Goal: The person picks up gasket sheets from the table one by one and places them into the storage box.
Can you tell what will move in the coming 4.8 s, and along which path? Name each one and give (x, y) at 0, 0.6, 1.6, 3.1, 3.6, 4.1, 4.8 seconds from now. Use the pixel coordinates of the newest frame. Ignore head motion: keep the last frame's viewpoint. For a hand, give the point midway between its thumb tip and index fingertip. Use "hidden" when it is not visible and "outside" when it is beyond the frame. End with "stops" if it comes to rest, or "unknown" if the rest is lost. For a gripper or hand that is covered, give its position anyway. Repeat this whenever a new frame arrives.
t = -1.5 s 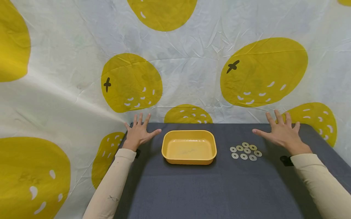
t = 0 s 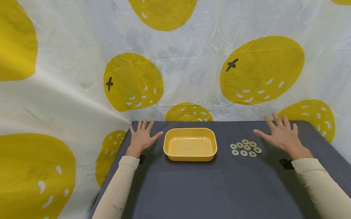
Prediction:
metal washer: (253, 144) (253, 144) (253, 143) (254, 142) (253, 141) (247, 138) (237, 137)
left hand: (161, 126) (167, 135) (169, 141) stops
right hand: (265, 123) (262, 132) (257, 143) (257, 142) (255, 140) (250, 138) (240, 138)

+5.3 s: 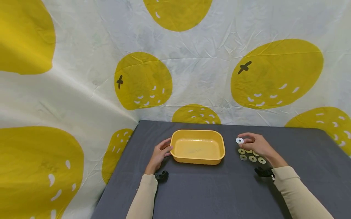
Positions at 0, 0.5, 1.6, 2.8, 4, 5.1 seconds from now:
metal washer: (240, 141) (232, 138) (213, 134) (187, 135) (180, 133) (180, 142)
right hand: (243, 142) (235, 139) (216, 136) (189, 137) (183, 134) (182, 142)

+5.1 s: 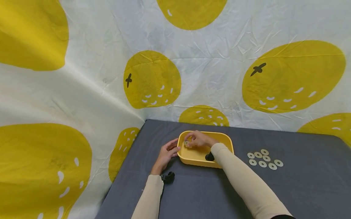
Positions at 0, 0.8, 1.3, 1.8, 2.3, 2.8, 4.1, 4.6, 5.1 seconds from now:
right hand: (190, 144) (194, 138) (225, 128) (257, 136) (269, 145) (270, 151) (270, 152) (269, 150) (265, 147)

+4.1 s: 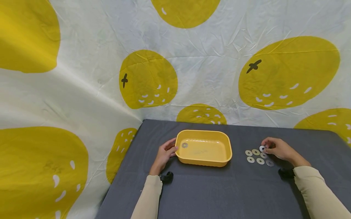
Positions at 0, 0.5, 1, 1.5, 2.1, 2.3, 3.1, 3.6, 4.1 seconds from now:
metal washer: (263, 148) (264, 146) (260, 144) (254, 144) (247, 143) (245, 142) (239, 140) (234, 138) (227, 138)
right hand: (267, 149) (266, 147) (262, 145) (257, 144) (250, 144) (248, 143) (242, 141) (237, 139) (230, 138)

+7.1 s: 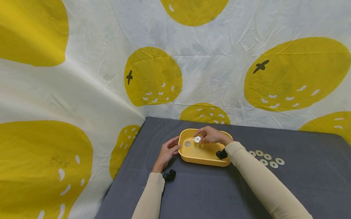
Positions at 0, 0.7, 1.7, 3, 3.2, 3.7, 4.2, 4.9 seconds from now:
right hand: (201, 140) (200, 145) (202, 141) (270, 140) (278, 146) (285, 159) stops

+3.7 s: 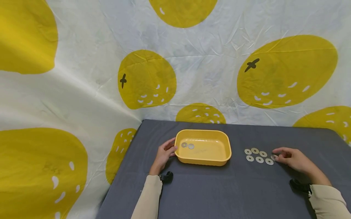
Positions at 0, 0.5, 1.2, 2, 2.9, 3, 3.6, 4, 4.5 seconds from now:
metal washer: (275, 158) (275, 158) (275, 157) (276, 156) (269, 150) (267, 149) (255, 147) (249, 145) (244, 144)
right hand: (279, 156) (279, 158) (280, 158) (281, 156) (271, 150) (269, 149) (258, 148) (253, 146) (247, 145)

